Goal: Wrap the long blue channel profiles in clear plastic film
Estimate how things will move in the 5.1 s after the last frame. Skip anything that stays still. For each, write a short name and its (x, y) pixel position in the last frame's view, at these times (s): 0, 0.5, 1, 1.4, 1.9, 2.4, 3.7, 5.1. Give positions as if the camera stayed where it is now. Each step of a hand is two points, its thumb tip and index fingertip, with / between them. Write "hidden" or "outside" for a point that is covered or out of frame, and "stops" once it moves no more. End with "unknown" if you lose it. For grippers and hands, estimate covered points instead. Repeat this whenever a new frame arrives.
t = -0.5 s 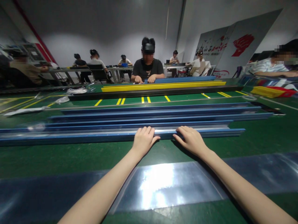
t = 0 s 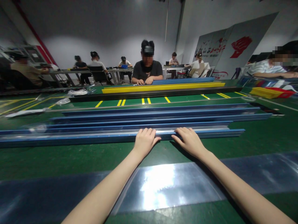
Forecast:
long blue channel profile: (100, 138) (101, 138) (104, 138) (107, 137) (118, 137) (123, 136) (127, 136) (131, 136)
right hand: (172, 136)/(175, 135) (168, 136)/(166, 135) (167, 134)/(168, 136) (171, 132)/(169, 135) (182, 132)/(181, 135) (188, 132)/(187, 134) (179, 133)/(179, 135) (181, 134)/(182, 136)

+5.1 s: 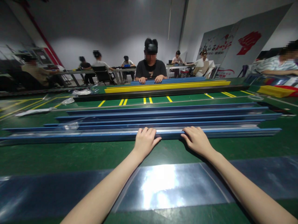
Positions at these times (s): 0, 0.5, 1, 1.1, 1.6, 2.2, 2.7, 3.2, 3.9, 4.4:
right hand: (182, 135)/(184, 136) (182, 135)/(184, 136) (182, 135)/(184, 136) (182, 134)/(184, 136) (182, 135)/(184, 136) (182, 134)/(184, 136) (182, 135)/(184, 135) (180, 135)/(183, 135) (171, 137)/(175, 133) (170, 135)/(172, 134)

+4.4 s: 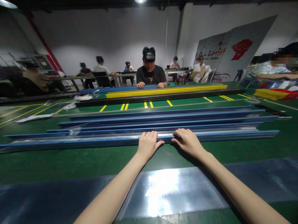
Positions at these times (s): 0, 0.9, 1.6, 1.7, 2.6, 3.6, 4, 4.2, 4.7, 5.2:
long blue channel profile: (132, 139) (138, 140) (149, 139) (149, 139) (155, 138) (161, 138) (158, 138) stops
right hand: (172, 139)/(174, 138) (179, 138)/(180, 139) (189, 138)/(190, 139) (185, 138)/(187, 138) (174, 137)/(175, 139) (182, 138)/(183, 138) (178, 137)/(180, 138) stops

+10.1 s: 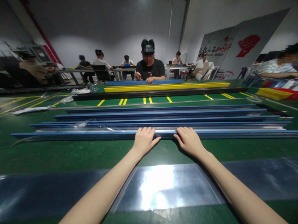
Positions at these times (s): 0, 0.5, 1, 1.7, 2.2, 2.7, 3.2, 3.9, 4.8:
long blue channel profile: (158, 134) (158, 134) (158, 134) (158, 134) (158, 134) (158, 134) (158, 134) (159, 134) (174, 134)
right hand: (175, 134)/(177, 136) (175, 135)/(177, 136) (175, 135)/(177, 136) (175, 135)/(177, 136) (173, 136)/(174, 134) (168, 137)/(169, 135) (166, 135)/(172, 134) (168, 134)/(172, 135) (186, 133)/(189, 134)

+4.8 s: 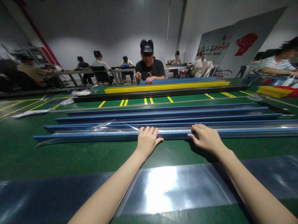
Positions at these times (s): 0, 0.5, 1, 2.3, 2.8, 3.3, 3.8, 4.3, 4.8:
long blue channel profile: (178, 134) (179, 134) (184, 134) (187, 134) (187, 134) (187, 134) (187, 135) (189, 135) (190, 134)
left hand: (163, 139)/(158, 131) (163, 140)/(158, 132) (164, 139)/(162, 131) (163, 137)/(155, 137) stops
right hand: (189, 134)/(193, 134) (175, 135)/(178, 135) (180, 134)/(182, 136) (183, 135)/(185, 136) (183, 134)/(185, 136) (183, 134)/(186, 136) (183, 134)/(186, 136) (183, 134)/(186, 136) (181, 136)/(184, 136)

